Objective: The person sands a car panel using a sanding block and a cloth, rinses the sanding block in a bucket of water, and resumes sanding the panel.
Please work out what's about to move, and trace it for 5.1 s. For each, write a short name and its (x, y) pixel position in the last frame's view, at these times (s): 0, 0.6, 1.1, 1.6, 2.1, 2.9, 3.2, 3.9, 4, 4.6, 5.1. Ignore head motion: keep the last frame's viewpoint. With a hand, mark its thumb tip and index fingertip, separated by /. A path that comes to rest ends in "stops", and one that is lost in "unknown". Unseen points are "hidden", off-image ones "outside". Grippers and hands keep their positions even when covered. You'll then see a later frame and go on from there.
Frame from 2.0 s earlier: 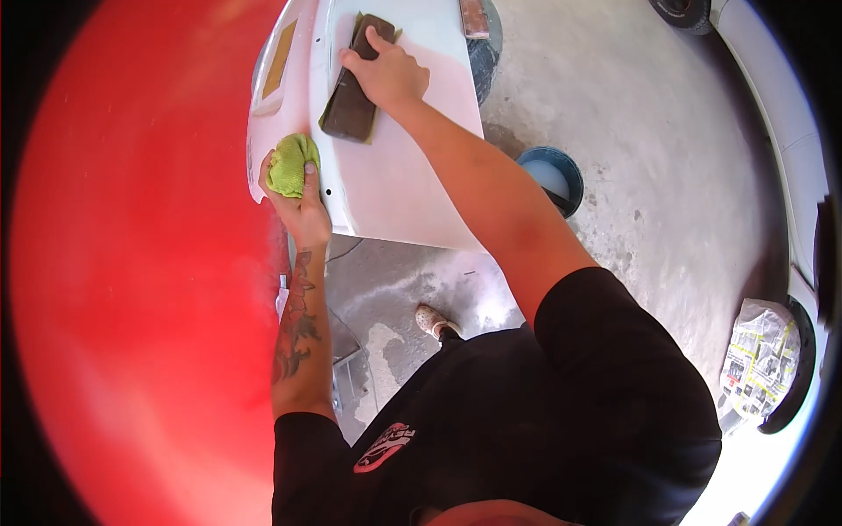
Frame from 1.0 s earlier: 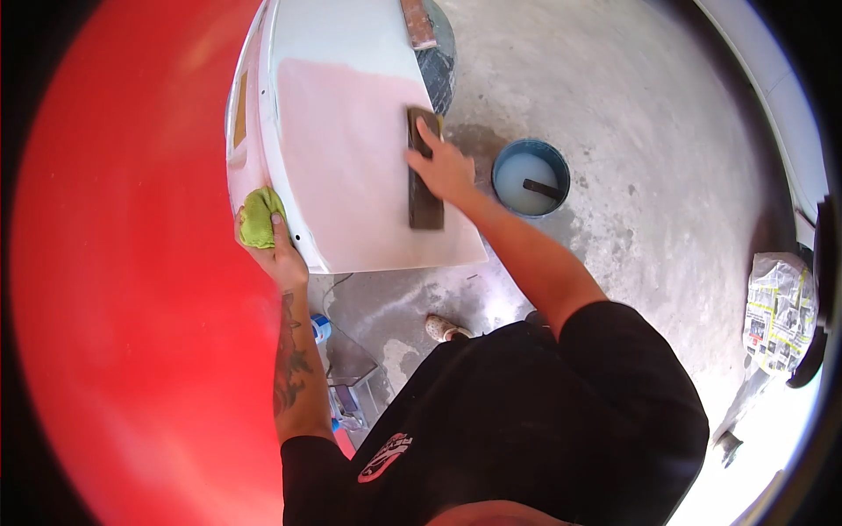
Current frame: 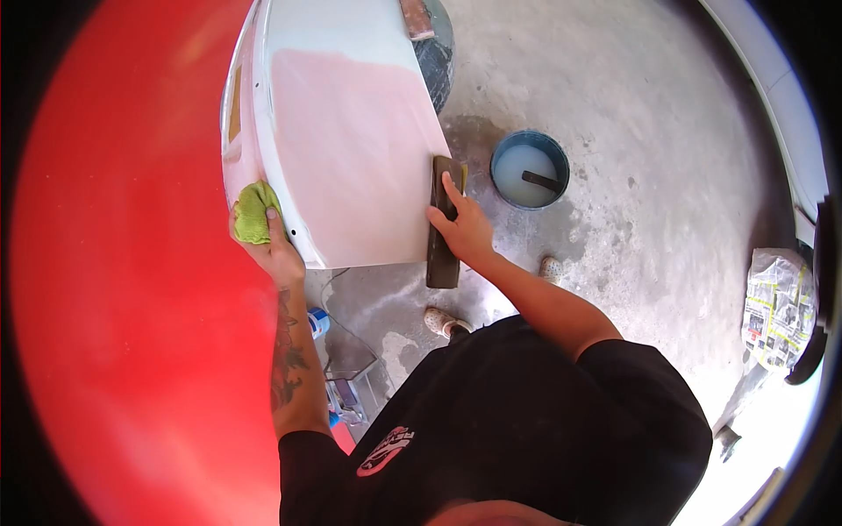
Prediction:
long dark sanding block with yellow sandpaper: (446, 221) (417, 209) (426, 245) (399, 235) (379, 203) (400, 158) (411, 170) (443, 221) (424, 171) (428, 148) (474, 239)
right hand: (423, 204)/(439, 165) (390, 188)/(410, 150) (402, 232)/(421, 188) (373, 232)/(386, 185) (356, 203)/(367, 156) (378, 144)/(397, 108) (389, 165)/(407, 124) (421, 207)/(435, 165) (405, 162)/(420, 124) (412, 139)/(426, 104) (457, 227)/(468, 191)

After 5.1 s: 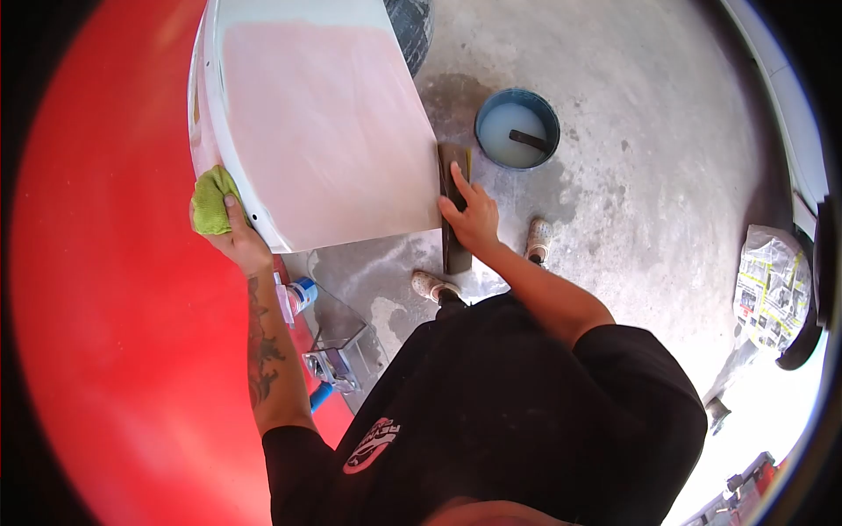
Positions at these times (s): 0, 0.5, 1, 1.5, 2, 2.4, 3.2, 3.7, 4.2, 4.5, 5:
long dark sanding block with yellow sandpaper: (455, 208) (447, 225) (367, 186) (290, 136) (287, 83) (308, 60) (355, 194) (385, 166) (407, 144) (397, 64) (402, 80)
right hand: (436, 195)/(448, 156) (425, 217)/(439, 178) (342, 192)/(355, 143) (263, 144)/(275, 91) (274, 97)/(269, 58) (303, 95)/(301, 58) (370, 215)/(361, 177) (395, 198)/(395, 158) (415, 178)/(417, 140) (406, 98)/(409, 67) (412, 113)/(413, 80)

